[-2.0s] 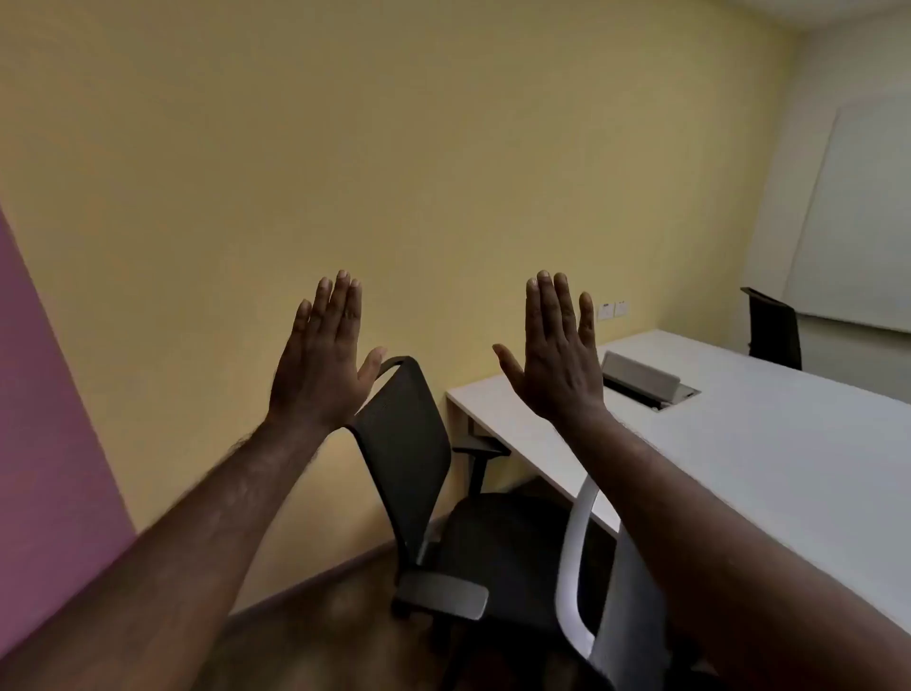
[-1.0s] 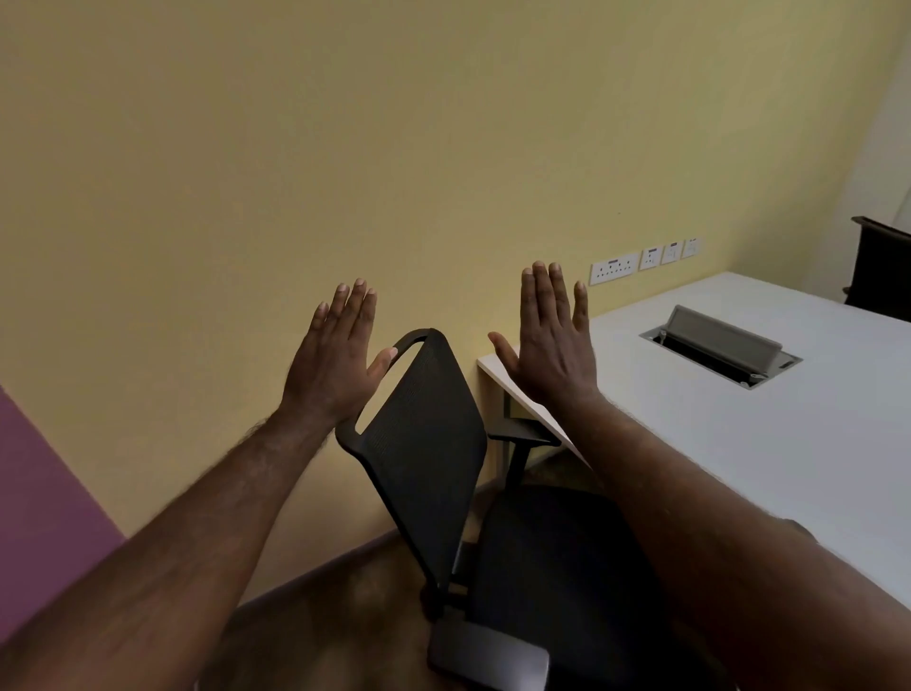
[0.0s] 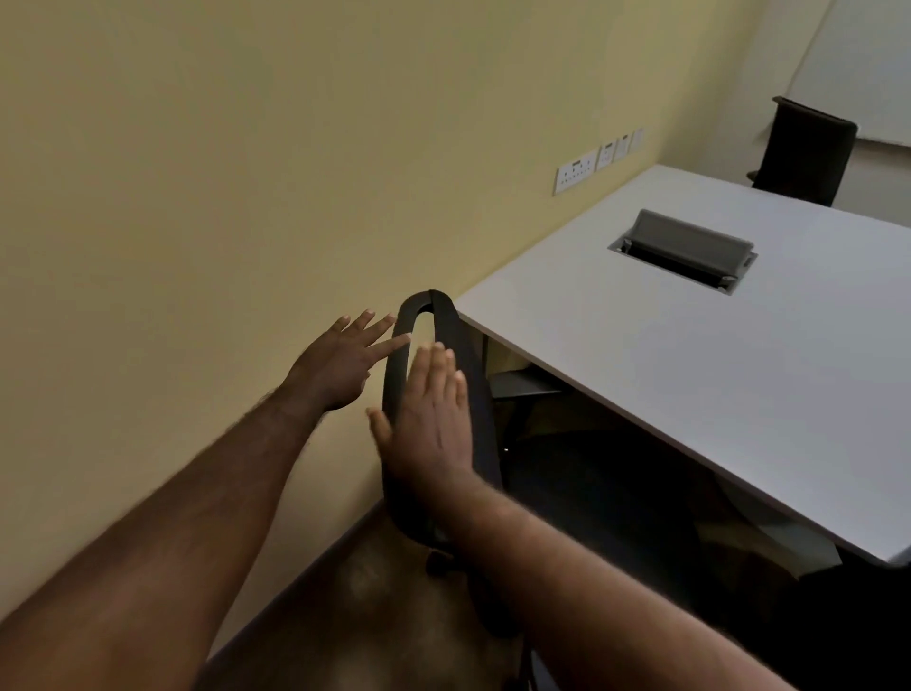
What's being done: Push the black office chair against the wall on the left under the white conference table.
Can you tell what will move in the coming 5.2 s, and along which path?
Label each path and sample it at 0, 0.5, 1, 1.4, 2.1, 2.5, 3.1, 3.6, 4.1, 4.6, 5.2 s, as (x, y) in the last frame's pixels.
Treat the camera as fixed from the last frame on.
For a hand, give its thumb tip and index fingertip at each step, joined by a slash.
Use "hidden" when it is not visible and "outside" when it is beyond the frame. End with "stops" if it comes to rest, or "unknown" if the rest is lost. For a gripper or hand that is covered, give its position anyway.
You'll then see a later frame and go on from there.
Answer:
black mesh-back office chair: (498, 484) (506, 491) (500, 510) (506, 524) (535, 522) (543, 493) (533, 454) (533, 432) (539, 422) (553, 398) (551, 385)
left hand: (362, 367)/(406, 327) (381, 372)/(411, 346) (381, 423)/(408, 385) (400, 485)/(421, 447) (484, 522)/(461, 531) (476, 469)/(469, 475) (487, 382)/(478, 385) (485, 369)/(490, 360) (491, 356)/(498, 345) (519, 333)/(523, 326) (519, 324)/(524, 314)
right hand: (369, 403)/(426, 341) (376, 451)/(413, 397) (400, 508)/(418, 471) (461, 573)/(463, 548) (592, 630)/(599, 644) (576, 554)/(585, 563) (565, 436)/(577, 443) (587, 409)/(590, 414) (589, 394)/(595, 400) (610, 371)/(619, 372) (606, 354)/(615, 358)

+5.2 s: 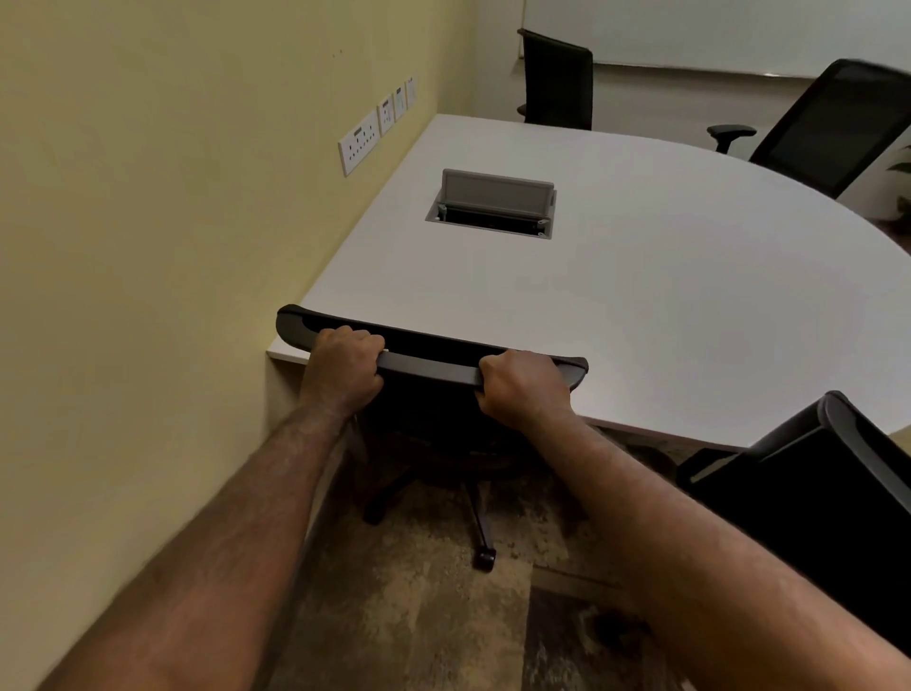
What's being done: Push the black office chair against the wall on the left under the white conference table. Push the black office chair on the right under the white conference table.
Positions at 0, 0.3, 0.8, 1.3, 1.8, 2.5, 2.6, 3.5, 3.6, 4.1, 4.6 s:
black mesh-back office chair: (430, 420) (429, 421) (456, 414) stops
black mesh-back office chair: (818, 513) (818, 513) (818, 513) (818, 513) (818, 513) (818, 513) (818, 513) (818, 513) (818, 513) (818, 513) (786, 567)
left hand: (366, 379)/(368, 367) (369, 378)/(371, 367) (488, 413)/(469, 320) (827, 508)/(815, 355) outside outside outside outside outside outside (900, 537)/outside
right hand: (482, 383)/(495, 387) (489, 385)/(493, 379) (545, 386)/(589, 308) outside outside outside outside outside outside outside outside

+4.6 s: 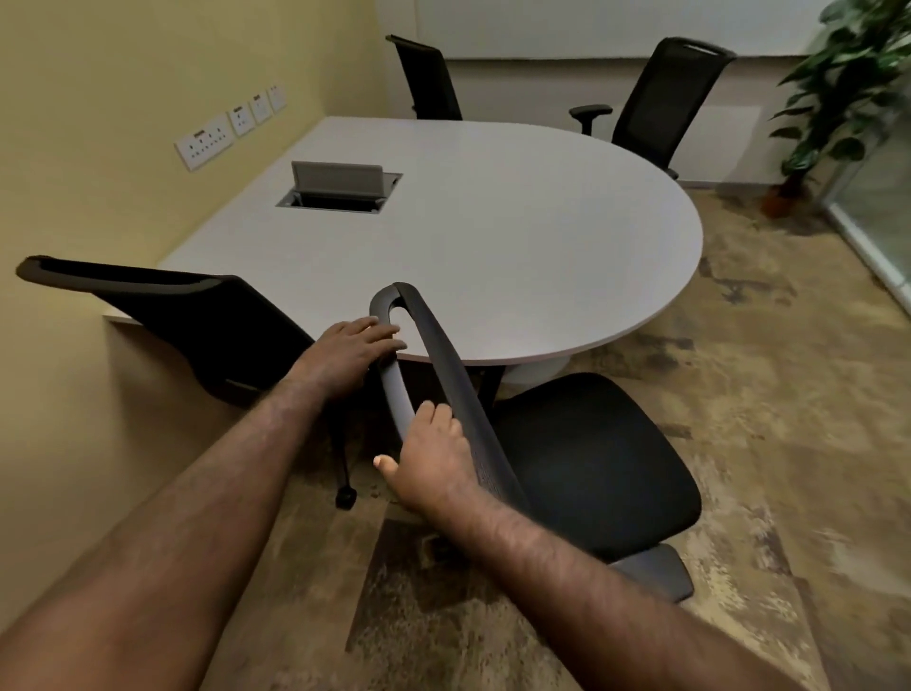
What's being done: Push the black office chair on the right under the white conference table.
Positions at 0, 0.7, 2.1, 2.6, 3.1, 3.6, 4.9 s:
black mesh-back office chair: (505, 456) (520, 480) (603, 500) (579, 463) (545, 426) (531, 390) (572, 426)
left hand: (364, 363)/(404, 335) (385, 411)/(410, 386) (651, 572)/(639, 559) (615, 488)/(599, 474) (538, 416)/(527, 408) (513, 364)/(504, 357) (567, 460)/(553, 444)
right hand: (378, 454)/(421, 406) (445, 513)/(460, 490) (791, 556)/(795, 540) (733, 479)/(745, 467) (643, 406)/(652, 396) (610, 354)/(621, 345) (711, 429)/(721, 415)

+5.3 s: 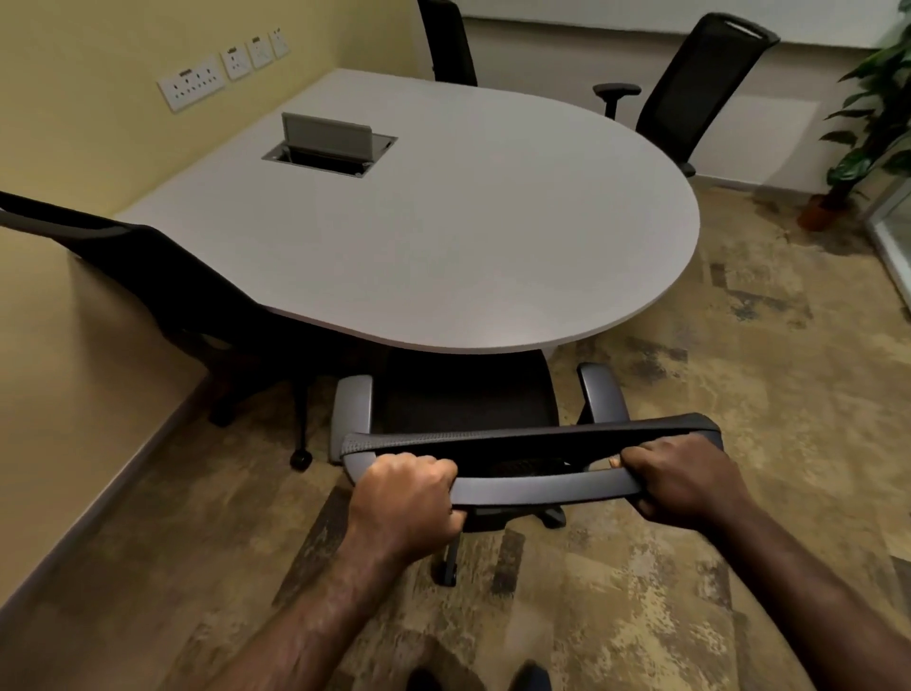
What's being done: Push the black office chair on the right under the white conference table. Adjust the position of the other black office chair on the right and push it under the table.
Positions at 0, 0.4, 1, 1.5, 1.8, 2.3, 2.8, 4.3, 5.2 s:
black mesh-back office chair: (491, 456) (531, 446) (513, 413) (493, 359) (475, 336) (474, 337) (475, 335) hidden hidden
left hand: (455, 507)/(435, 503) (506, 504)/(486, 499) (407, 409)/(399, 393) (420, 342)/(408, 333) (405, 317)/(394, 310) (405, 317)/(394, 310) (456, 314)/(431, 272) outside outside
right hand: (634, 495)/(637, 480) (666, 462)/(667, 448) (563, 416)/(576, 408) (555, 339)/(565, 331) (536, 320)/(545, 311) (536, 320)/(545, 310) (522, 323)/(548, 271) outside outside

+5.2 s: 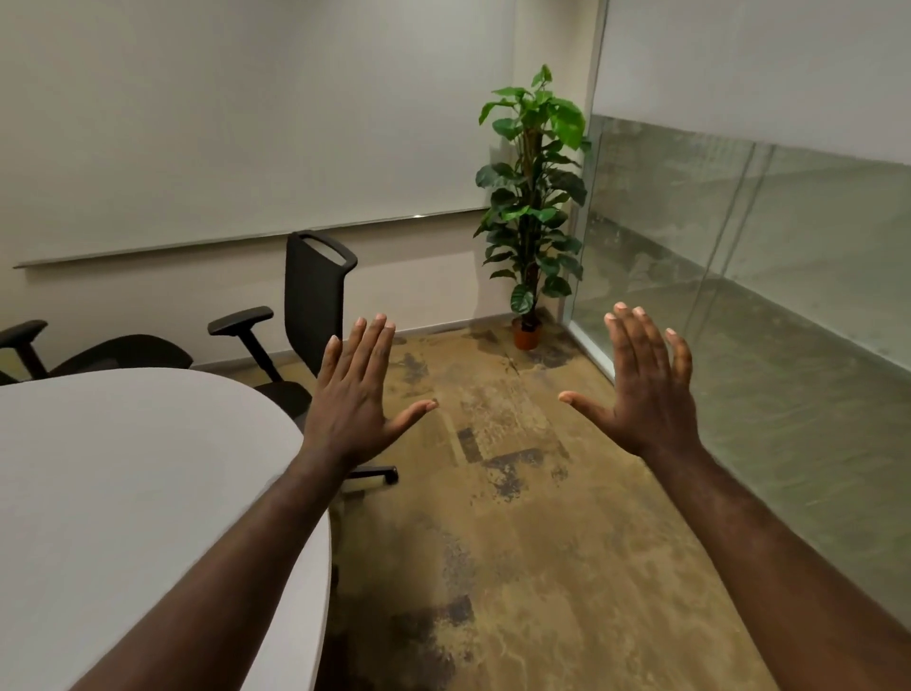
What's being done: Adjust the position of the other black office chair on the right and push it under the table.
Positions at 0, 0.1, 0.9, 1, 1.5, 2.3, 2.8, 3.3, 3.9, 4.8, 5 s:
black mesh-back office chair: (306, 349) (306, 349) (306, 349) (306, 349) (306, 349) (306, 349) (306, 349) (306, 349) (284, 367) stops
left hand: (432, 399)/(388, 323) (444, 372)/(403, 308) (401, 279)/(369, 253) (387, 274)/(354, 250) (322, 253)/(285, 239) (262, 236)/(225, 230) (253, 259)/(215, 253) (263, 278)/(230, 286) (245, 303)/(252, 324) (244, 313)/(253, 326) (247, 315)/(259, 333)
right hand: (562, 390)/(610, 320) (552, 353)/(590, 294) (445, 262)/(456, 229) (430, 258)/(440, 228) (363, 234)/(362, 212) (300, 202)/(292, 185) (246, 227)/(231, 217) (234, 266)/(217, 269) (217, 320)/(214, 330) (223, 323)/(232, 333) (229, 330)/(237, 337)

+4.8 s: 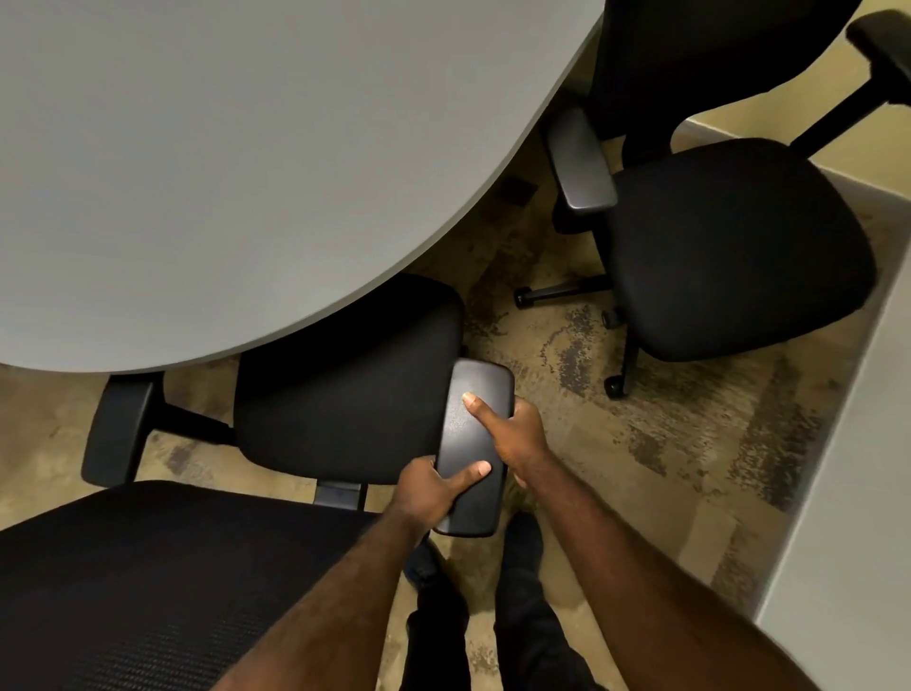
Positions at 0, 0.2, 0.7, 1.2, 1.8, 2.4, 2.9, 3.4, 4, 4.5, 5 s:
black mesh-back office chair: (320, 456) (319, 453) (324, 454) (315, 459) (273, 520) (273, 520) (263, 520) (284, 519) (291, 453) (301, 387) (289, 361)
left hand: (489, 465)/(468, 469) (486, 469)/(466, 472) (484, 481)/(467, 476) (454, 464)/(421, 459) (318, 390)/(278, 338) outside outside outside outside outside outside
right hand: (465, 398)/(474, 413) (465, 405)/(474, 419) (466, 418)/(474, 424) (467, 411)/(519, 382) (320, 345)/(394, 260) outside outside outside outside/(191, 590) (117, 527)/(234, 380) (115, 435)/(229, 311)

